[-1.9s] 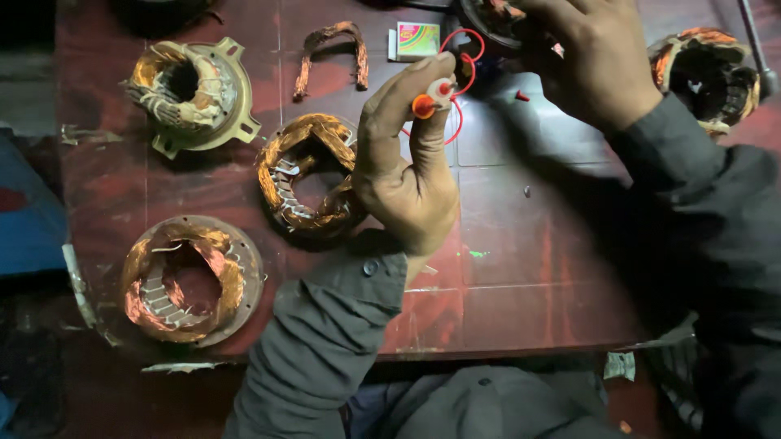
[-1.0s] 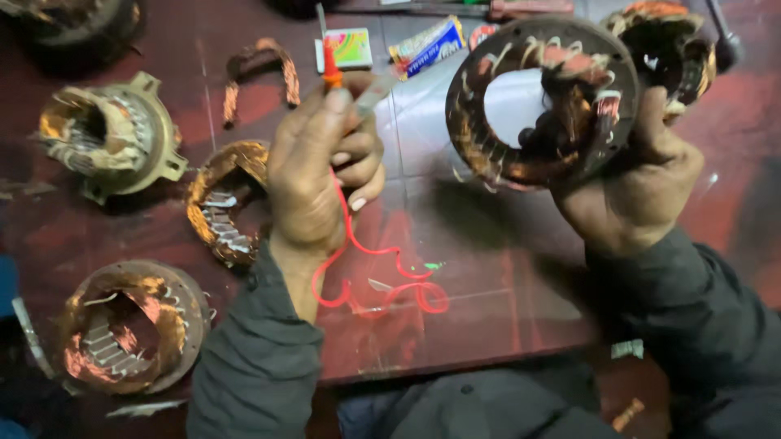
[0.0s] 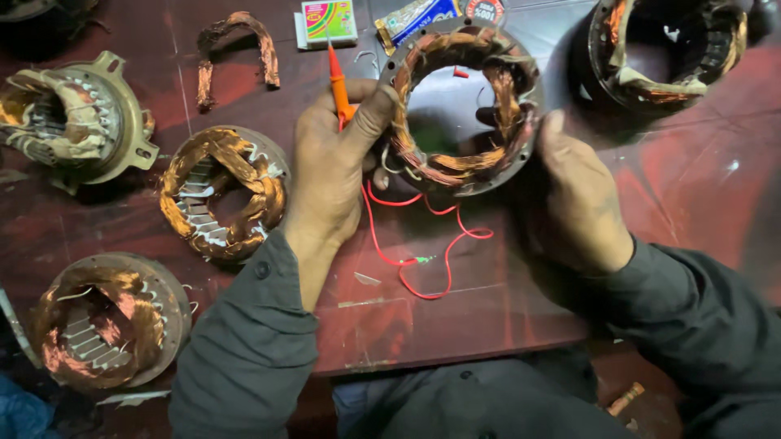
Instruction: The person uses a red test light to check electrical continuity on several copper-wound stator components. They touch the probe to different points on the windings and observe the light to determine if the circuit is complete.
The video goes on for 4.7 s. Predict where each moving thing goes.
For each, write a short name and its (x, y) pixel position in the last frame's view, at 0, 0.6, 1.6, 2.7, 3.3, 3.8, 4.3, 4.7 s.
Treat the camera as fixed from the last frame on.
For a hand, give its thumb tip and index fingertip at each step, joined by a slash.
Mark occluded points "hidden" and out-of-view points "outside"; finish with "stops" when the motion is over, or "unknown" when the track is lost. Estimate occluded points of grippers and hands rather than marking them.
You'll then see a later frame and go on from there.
copper-wound stator with dark steel ring: (461, 107) (456, 127) (444, 133) (438, 132) (427, 134) stops
test light with red wire and orange probe: (370, 213) (366, 220) (387, 240) (393, 229) (396, 230) (395, 233) (394, 233) (421, 234)
left hand: (384, 96)/(390, 95) (393, 100)/(393, 107) (373, 105)/(370, 81) (382, 104)/(381, 63) (384, 110)/(382, 66) (386, 105)/(380, 66) (371, 110)/(376, 65) (416, 136)/(418, 101)
right hand: (512, 141)/(516, 110) (522, 137)/(493, 119) (514, 147)/(493, 137) (521, 125)/(518, 103) (516, 121)/(527, 108) (525, 128)/(522, 133) (581, 115)/(563, 127) (583, 125)/(570, 121)

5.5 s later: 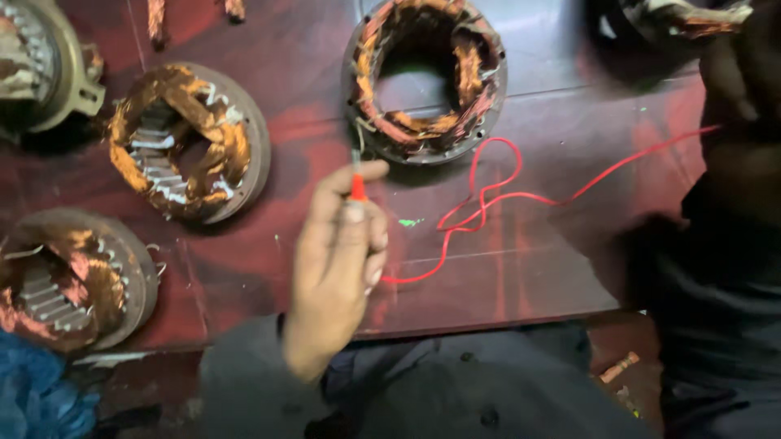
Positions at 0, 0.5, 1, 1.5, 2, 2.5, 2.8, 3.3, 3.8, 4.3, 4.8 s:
test light with red wire and orange probe: (481, 210) (465, 191) (460, 179) (462, 177) (467, 173) (464, 173) (462, 174) (501, 183) (500, 186) (469, 168) (465, 182)
left hand: (360, 204)/(377, 170) (397, 166)/(374, 138) (412, 174)/(400, 176) (430, 203)/(419, 206) (391, 196)/(381, 190) (369, 170)/(376, 137) (383, 168)/(374, 137) (481, 143)/(494, 96) (464, 156)/(478, 136) (369, 94)/(356, 82) (350, 113)/(345, 104)
right hand: (757, 39)/(731, 45) (639, 43)/(627, 24) (574, 60)/(582, 20) (574, 56)/(592, 32) (566, 64)/(583, 36) (551, 69)/(572, 46) (553, 83)/(570, 57) (565, 63)/(581, 46) (564, 65)/(579, 41) (571, 56)/(576, 41) (555, 71)/(548, 54)

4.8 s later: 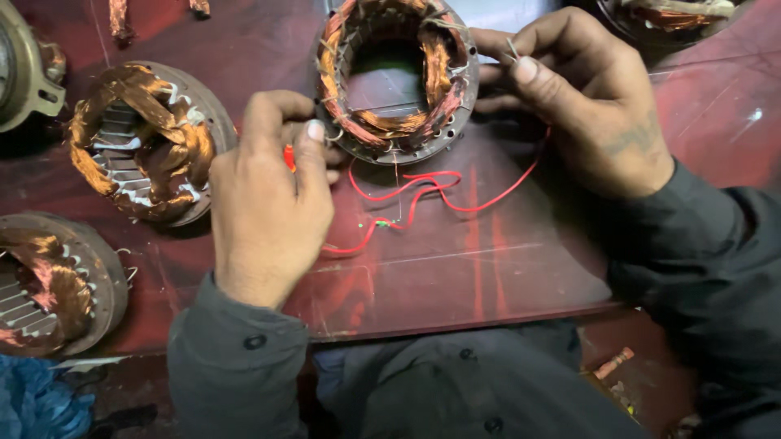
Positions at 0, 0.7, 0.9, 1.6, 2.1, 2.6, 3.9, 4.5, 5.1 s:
test light with red wire and orange probe: (434, 187) (408, 180) (430, 184) (422, 181) (422, 182) (422, 184) (438, 186) stops
left hand: (311, 119)/(306, 109) (237, 102)/(241, 92) (359, 154)/(305, 132) (332, 170)/(325, 145) (360, 165)/(334, 148) (355, 158)/(342, 153) (335, 156)/(346, 153) (330, 153)/(345, 155) (327, 155)/(344, 157)
right hand: (523, 67)/(516, 49) (520, 96)/(522, 88) (514, 97)/(508, 84) (496, 101)/(515, 81) (491, 103)/(510, 86) (487, 110)/(506, 93) (481, 119)/(502, 122) (481, 127)/(509, 128) (489, 142)/(516, 136)

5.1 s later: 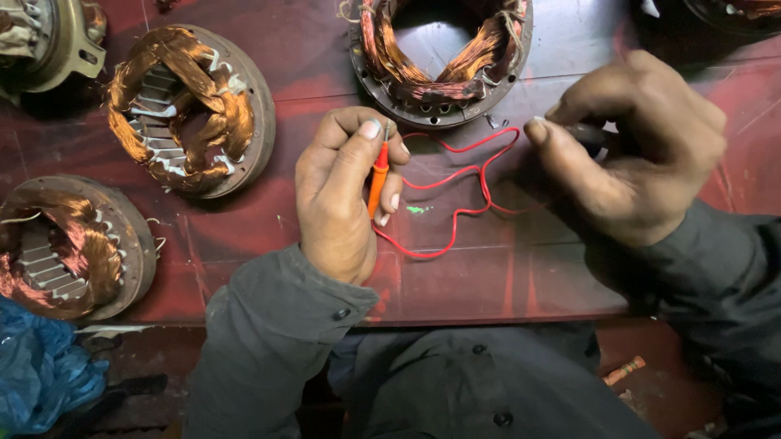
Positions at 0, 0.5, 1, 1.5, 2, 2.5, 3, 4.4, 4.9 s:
right hand: (541, 125)/(574, 121) (558, 107)/(583, 100) (546, 112)/(569, 112) (552, 115)/(579, 115) (567, 80)/(572, 65) (561, 81)/(574, 75) (567, 85)/(572, 71) (564, 80)/(570, 68) (564, 80)/(569, 71)

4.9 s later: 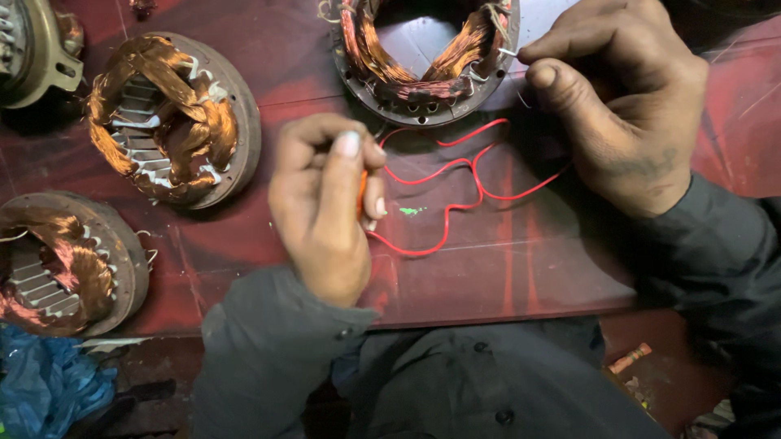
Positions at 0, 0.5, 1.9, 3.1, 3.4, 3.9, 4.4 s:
test light with red wire and orange probe: (473, 165) (506, 194) (513, 196) (516, 192) (533, 182) (536, 175) (542, 177)
left hand: (353, 147)/(354, 137) (510, 114)/(498, 91) (519, 93)/(511, 79) (504, 99)/(494, 95) (500, 95)/(492, 96) (499, 94)/(492, 91) (493, 90)/(484, 85)
right hand: (544, 76)/(549, 66) (539, 66)/(542, 60) (535, 82)/(539, 57) (631, 62)/(609, 10) (623, 47)/(625, 50) (665, 51)/(662, 36) (661, 53)/(661, 61)

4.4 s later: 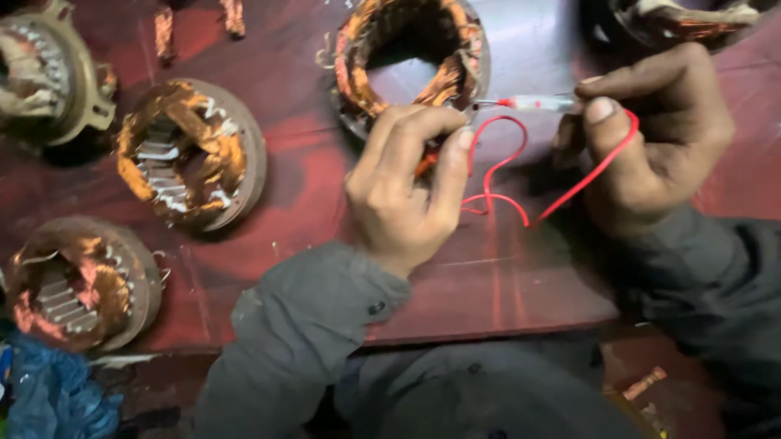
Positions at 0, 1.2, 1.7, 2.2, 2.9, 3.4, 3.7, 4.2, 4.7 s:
copper-wound stator with dark steel ring: (410, 66) (410, 66) (410, 66) (410, 66) (410, 66) (410, 66) (410, 66) (405, 76) (427, 104)
test light with red wire and orange probe: (512, 204) (523, 199) (523, 199) (524, 201) (479, 198) (452, 203) (459, 212) (472, 201) (485, 220)
left hand: (461, 130)/(452, 126) (462, 134)/(454, 131) (463, 133)/(456, 133) (465, 135)/(457, 132) (320, 131)/(313, 129) (303, 113)/(288, 111) (319, 117)/(312, 127) (324, 124)/(331, 123) (337, 151)/(346, 148)
right hand: (608, 94)/(612, 100) (607, 82)/(607, 89) (607, 81)/(610, 86) (611, 90)/(610, 87) (609, 82)/(616, 91) (648, 98)/(642, 82) (626, 166)/(627, 141) (643, 155)/(632, 141) (668, 117)/(665, 104)

